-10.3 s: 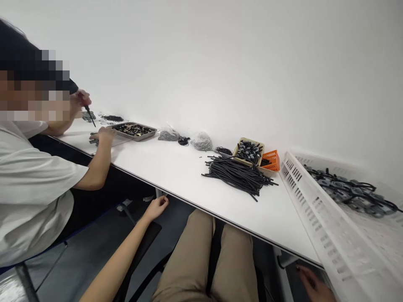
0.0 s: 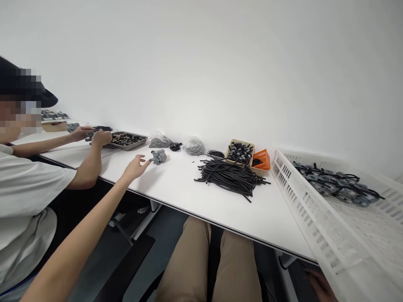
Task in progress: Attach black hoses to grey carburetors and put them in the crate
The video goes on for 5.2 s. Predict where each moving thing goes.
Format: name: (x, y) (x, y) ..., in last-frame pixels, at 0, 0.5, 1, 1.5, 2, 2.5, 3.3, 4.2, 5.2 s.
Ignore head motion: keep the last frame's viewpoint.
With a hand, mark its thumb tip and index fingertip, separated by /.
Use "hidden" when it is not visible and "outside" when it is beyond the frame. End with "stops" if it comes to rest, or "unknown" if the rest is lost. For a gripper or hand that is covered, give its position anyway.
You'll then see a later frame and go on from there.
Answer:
grey metal carburetor: (159, 157) (159, 157) (193, 198) (231, 204) (231, 205) (232, 206) (229, 202) stops
short black hose: hidden hidden hidden hidden hidden (252, 151) (240, 189) stops
left hand: (151, 161)/(145, 158) (155, 161)/(152, 163) (196, 187)/(190, 190) (236, 202)/(231, 194) (231, 217)/(226, 189) (230, 215)/(226, 189) (231, 210)/(225, 188) stops

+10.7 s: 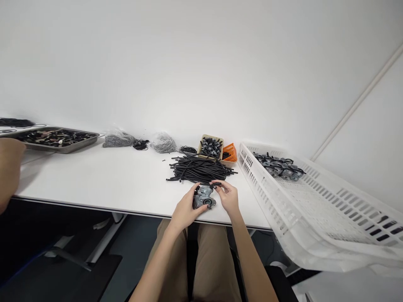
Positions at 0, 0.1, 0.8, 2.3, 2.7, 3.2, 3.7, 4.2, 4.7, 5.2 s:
grey metal carburetor: (203, 197) (203, 198) (199, 199) (182, 193) (184, 193) (186, 192) (186, 192) (185, 193) stops
short black hose: (215, 185) (216, 186) (202, 187) hidden (170, 188) (172, 189) (172, 189) (170, 189) (175, 191) hidden
long black hose: hidden hidden hidden (244, 185) (227, 200) (223, 204) (221, 207) (221, 201) (198, 194) (197, 189)
left hand: (205, 205)/(199, 183) (205, 206)/(200, 183) (187, 192)/(193, 179) (178, 184)/(182, 183) (181, 184)/(182, 182) (182, 184)/(183, 182) (183, 183)/(179, 182) (181, 183)/(181, 184) (185, 184)/(183, 184) (180, 183)/(186, 184)
right hand: (215, 186)/(212, 183) (215, 186)/(212, 184) (202, 188)/(195, 185) (223, 179)/(225, 174) (202, 193)/(202, 192) (198, 199)/(201, 201) (195, 199)/(201, 203) (195, 199)/(198, 200) (198, 193)/(204, 189) (196, 196)/(196, 190)

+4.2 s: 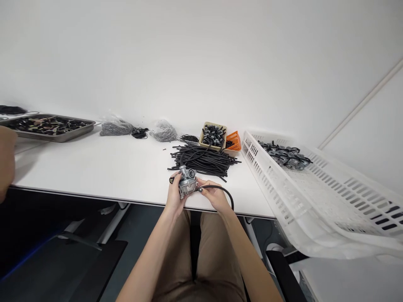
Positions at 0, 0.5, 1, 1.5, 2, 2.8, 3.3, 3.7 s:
grey metal carburetor: (187, 183) (192, 184) (189, 185) (193, 191) (193, 190) (186, 182) stops
long black hose: (225, 191) (201, 184) (199, 179) (189, 171) (180, 176) (192, 191) (197, 184) (196, 184)
left hand: (183, 172)/(183, 174) (188, 174)/(184, 174) (182, 173)/(188, 174) (187, 176)/(195, 182) unknown
right hand: (199, 190)/(201, 191) (201, 183)/(207, 179) (199, 186)/(199, 180) (202, 198)/(201, 170) (202, 193)/(204, 170) (197, 199)/(195, 194) (203, 187)/(200, 186) (205, 186)/(201, 187)

